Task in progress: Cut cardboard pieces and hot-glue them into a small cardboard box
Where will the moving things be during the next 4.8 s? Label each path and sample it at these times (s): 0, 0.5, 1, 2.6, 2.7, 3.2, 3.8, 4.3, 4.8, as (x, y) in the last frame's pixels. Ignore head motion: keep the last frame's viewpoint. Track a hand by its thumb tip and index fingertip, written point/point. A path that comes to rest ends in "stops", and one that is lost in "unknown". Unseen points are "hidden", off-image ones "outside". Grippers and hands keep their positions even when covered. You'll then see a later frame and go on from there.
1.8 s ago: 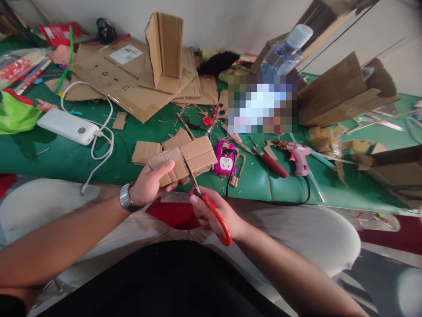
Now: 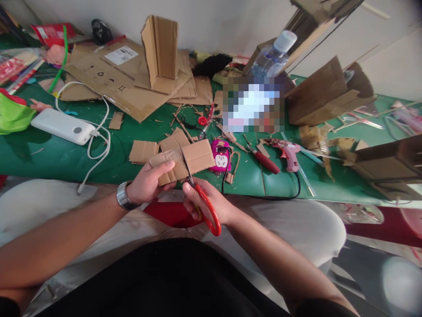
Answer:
red and yellow scissors: (198, 194) (195, 188) (194, 185) (194, 184) (196, 180) (199, 183) (202, 178) (195, 185) (205, 177)
creased cardboard strip: (181, 162) (180, 159) (183, 161) (174, 176) (174, 177) (176, 180) (181, 176) (172, 176) (146, 154)
left hand: (179, 160)/(176, 164) (176, 157)/(174, 159) (178, 160)/(178, 161) (182, 169)/(182, 176) (184, 171)/(184, 178) (183, 174)/(184, 187) (183, 201)/(190, 160) (172, 191)/(184, 157) (147, 165)/(154, 145)
right hand: (178, 184)/(172, 195) (174, 181)/(174, 194) (172, 182)/(180, 194) (174, 202)/(178, 158) (174, 201)/(178, 162) (176, 204)/(180, 165) (180, 195)/(185, 164) (172, 202)/(181, 161) (183, 193)/(191, 156)

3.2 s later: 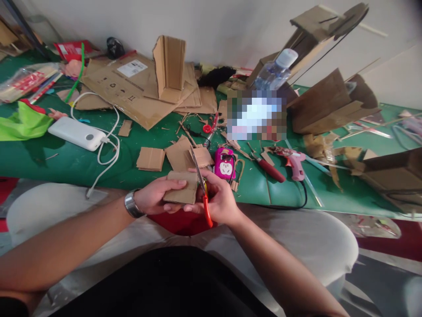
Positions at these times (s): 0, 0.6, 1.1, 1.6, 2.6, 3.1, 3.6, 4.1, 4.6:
red and yellow scissors: (204, 190) (207, 186) (200, 193) (210, 185) (205, 184) (201, 170) (199, 175) stops
creased cardboard strip: (181, 188) (186, 183) (178, 183) (152, 161) hidden hidden hidden hidden hidden
stack of cardboard squares: (151, 159) (151, 159) (151, 159) (152, 154) (154, 144) (182, 168) (185, 176) (187, 179) (188, 181)
left hand: (189, 181)/(189, 194) (188, 209)/(195, 168) (177, 198)/(189, 164) (153, 171)/(160, 152) (159, 149)/(161, 138) (185, 175)/(183, 158) (190, 183)/(188, 165) (191, 188)/(188, 170) (192, 190)/(190, 171)
right hand: (181, 212)/(185, 172) (185, 203)/(190, 171) (178, 209)/(186, 168) (188, 201)/(195, 163) (189, 188)/(193, 174) (180, 187)/(191, 161) (181, 192)/(191, 164) (183, 196)/(189, 169) (183, 196)/(190, 170)

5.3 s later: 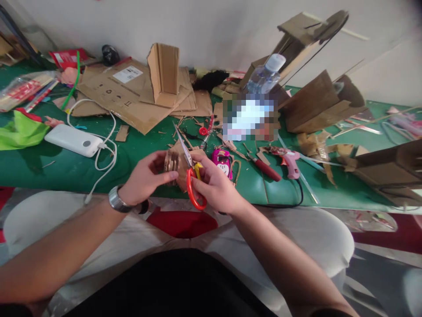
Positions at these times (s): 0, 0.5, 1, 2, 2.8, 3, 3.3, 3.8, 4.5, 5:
red and yellow scissors: (193, 173) (166, 153) (174, 153) stops
stack of cardboard squares: (175, 166) (141, 134) (181, 181) (189, 185) (194, 185) (196, 185) (202, 186) (203, 195) (204, 211) (203, 228)
left hand: (179, 173)/(173, 156) (153, 146)/(138, 125) (188, 190)/(184, 170) (190, 194)/(189, 171) (182, 179)/(190, 176) (183, 182)/(189, 176) (184, 186)/(192, 182) (190, 201)/(196, 202) (193, 214)/(197, 214) (195, 233)/(200, 226)
right hand: (183, 182)/(181, 162) (173, 152)/(169, 155) (181, 191)/(171, 164) (182, 199)/(187, 172) (185, 211)/(191, 168) (190, 209)/(195, 168) (202, 207)/(203, 164) (202, 214)/(196, 169) (212, 229)/(194, 181) (215, 247)/(186, 203)

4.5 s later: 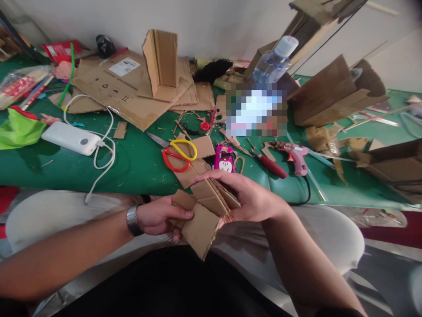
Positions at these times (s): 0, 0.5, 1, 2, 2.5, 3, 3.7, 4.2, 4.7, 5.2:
red and yellow scissors: (174, 152) (174, 152) (174, 152) (174, 152) (174, 152) (174, 152) (179, 149) (171, 126) (169, 121) (169, 121)
stack of cardboard squares: (206, 211) (204, 228) (204, 227) (197, 220) (197, 198) (189, 202) (148, 161) (141, 152) (155, 155) (162, 158)
large flat cardboard offcut: (187, 172) (187, 172) (187, 172) (187, 172) (187, 172) (187, 172) (182, 149) (181, 141) (193, 129) (193, 129)
small cardboard offcut: (203, 147) (203, 147) (203, 147) (203, 147) (203, 147) (203, 147) (202, 143) (190, 114) stops
left hand: (194, 215)/(199, 213) (196, 233)/(202, 225) (196, 231)/(200, 223) (187, 220)/(202, 224) (187, 207)/(192, 210) (190, 199)/(191, 184) (158, 167)/(154, 142) (162, 162)/(151, 136) (160, 161)/(165, 142) (168, 166)/(166, 141)
right hand: (214, 231)/(195, 181) (217, 249)/(187, 203) (216, 244)/(188, 200) (200, 239)/(183, 201) (192, 206)/(192, 167) (184, 217)/(179, 182) (185, 184)/(173, 158) (184, 141)/(173, 131) (191, 155)/(175, 145) (192, 155)/(181, 151)

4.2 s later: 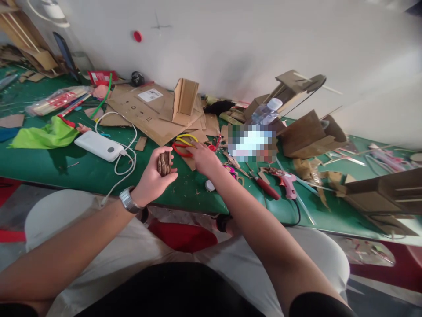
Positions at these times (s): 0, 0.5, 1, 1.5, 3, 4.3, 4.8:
pink hot glue gun: (286, 180) (286, 180) (286, 180) (290, 182) (255, 162) (252, 168) (223, 177)
stack of cardboard squares: (165, 164) (172, 167) (175, 171) (185, 170) (175, 163) stops
large flat cardboard offcut: (191, 158) (203, 150) stops
left hand: (178, 174)/(171, 152) (172, 173)/(179, 158) (177, 178)/(179, 157) (183, 177)/(189, 159) (199, 196)/(207, 183) (203, 204)/(214, 189) (169, 176)/(168, 158)
right hand: (193, 158)/(184, 149) (198, 171)/(184, 161) (202, 171)/(192, 167) (280, 182)/(292, 187) (238, 173)/(233, 170) (233, 178)/(227, 178) (214, 186)/(209, 187)

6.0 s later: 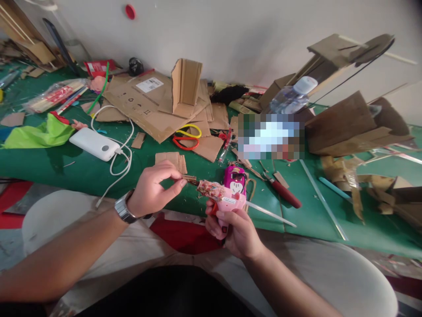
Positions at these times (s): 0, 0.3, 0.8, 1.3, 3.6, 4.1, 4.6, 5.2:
pink hot glue gun: (222, 195) (246, 203) (248, 190) hidden (247, 197) stops
stack of cardboard squares: (170, 162) (170, 162) (170, 162) (170, 162) (172, 170) (169, 159) (166, 154) (160, 148)
tiny cardboard scrap: (187, 179) (169, 157) (196, 186) hidden hidden hidden hidden hidden
left hand: (185, 179)/(180, 187) (171, 164)/(166, 172) (194, 187)/(187, 198) (193, 192)/(198, 195) (171, 170)/(185, 153) (194, 211)/(197, 173) (166, 166)/(167, 140) (156, 151)/(152, 134)
right hand: (214, 211)/(206, 209) (229, 212)/(224, 211) (216, 199)/(226, 196) unknown

